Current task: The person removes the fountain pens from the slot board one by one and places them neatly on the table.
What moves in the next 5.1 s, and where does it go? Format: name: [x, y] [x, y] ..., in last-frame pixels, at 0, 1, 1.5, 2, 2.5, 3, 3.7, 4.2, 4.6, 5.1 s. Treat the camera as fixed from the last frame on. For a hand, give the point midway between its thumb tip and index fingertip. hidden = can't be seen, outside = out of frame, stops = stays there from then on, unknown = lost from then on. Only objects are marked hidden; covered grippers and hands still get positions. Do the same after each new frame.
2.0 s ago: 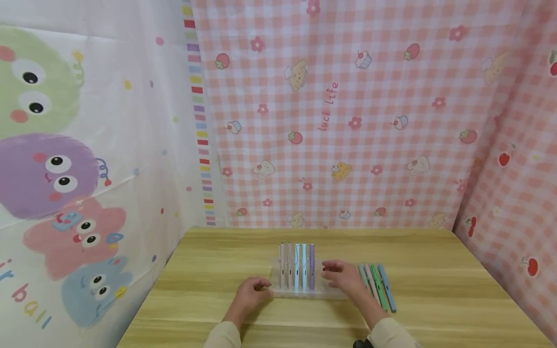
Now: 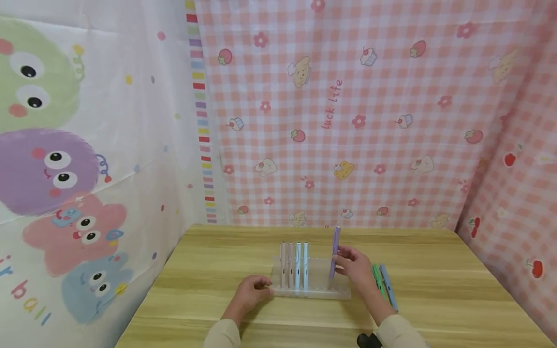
purple fountain pen: [335, 252] [388, 267] [398, 275] [401, 287] stops
right hand: [331, 248] [382, 261] [392, 269] [394, 278] [392, 279] [392, 280] [392, 279] [393, 278] [391, 266] [354, 253]

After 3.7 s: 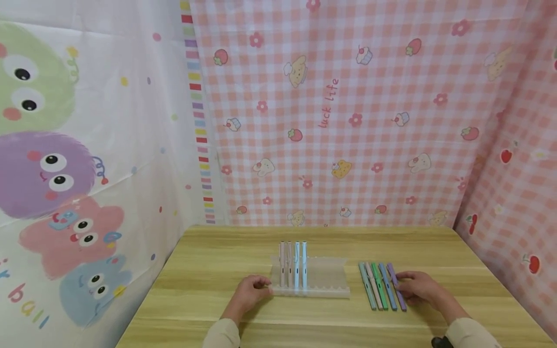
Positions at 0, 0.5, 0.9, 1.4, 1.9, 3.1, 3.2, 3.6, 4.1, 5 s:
pale blue fountain pen: [304, 264] [304, 264] [304, 264] [304, 264] [304, 264] [304, 264] [304, 264] [305, 264] [306, 264] [316, 255]
right hand: [391, 276] [392, 275] [390, 264] [352, 252] [329, 257] [304, 263] [303, 263] [302, 264] [303, 261] [313, 252]

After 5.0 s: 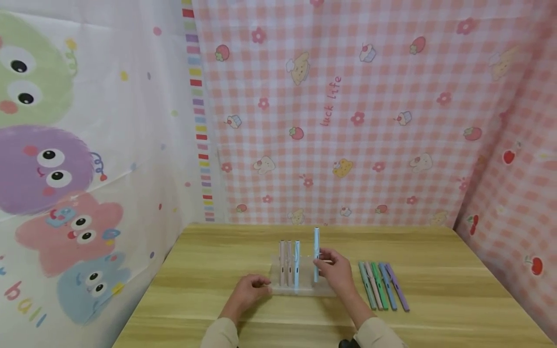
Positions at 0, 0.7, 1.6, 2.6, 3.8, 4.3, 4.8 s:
pale blue fountain pen: [316, 254] [349, 247] [375, 255] [394, 261] [410, 285] stops
right hand: [313, 251] [345, 243] [369, 250] [387, 254] [399, 276] stops

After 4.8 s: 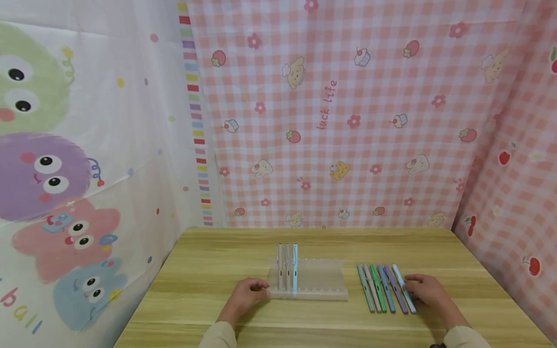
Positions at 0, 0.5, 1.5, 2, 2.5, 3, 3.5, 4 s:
light blue fountain pen: [295, 268] [295, 268] [295, 268] [295, 268] [295, 267] [295, 267] [298, 263] [311, 256]
right hand: [397, 277] [383, 259] [320, 261] [302, 265] [294, 264] [292, 266] [295, 259] [308, 252]

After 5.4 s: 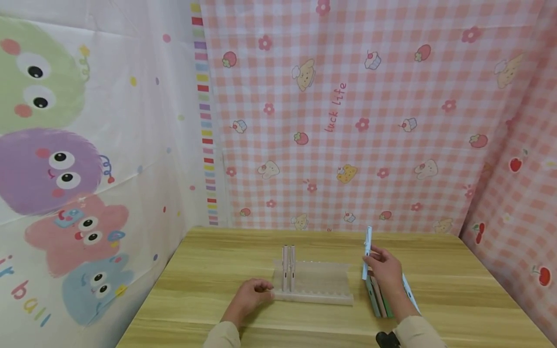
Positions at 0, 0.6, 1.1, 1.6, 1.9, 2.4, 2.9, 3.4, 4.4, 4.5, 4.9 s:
light blue fountain pen: [367, 252] [381, 255] [388, 257] [388, 258] [389, 259] [391, 259] [393, 261] [402, 267] [420, 285] [421, 291] [420, 293]
right hand: [362, 248] [375, 250] [382, 253] [382, 254] [382, 254] [385, 254] [388, 255] [395, 259] [411, 278] [411, 282] [410, 284]

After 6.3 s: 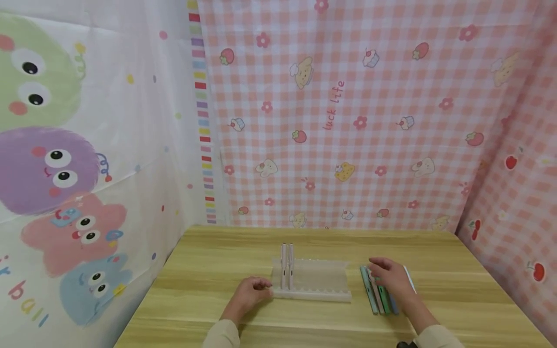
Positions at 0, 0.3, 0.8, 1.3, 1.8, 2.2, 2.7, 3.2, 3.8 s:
pale pink fountain pen: [291, 267] [291, 267] [291, 267] [291, 266] [291, 267] [293, 265] [301, 257] [319, 247] [358, 235]
right hand: [366, 257] [340, 259] [298, 268] [290, 266] [288, 266] [290, 263] [298, 254] [315, 242] [353, 228]

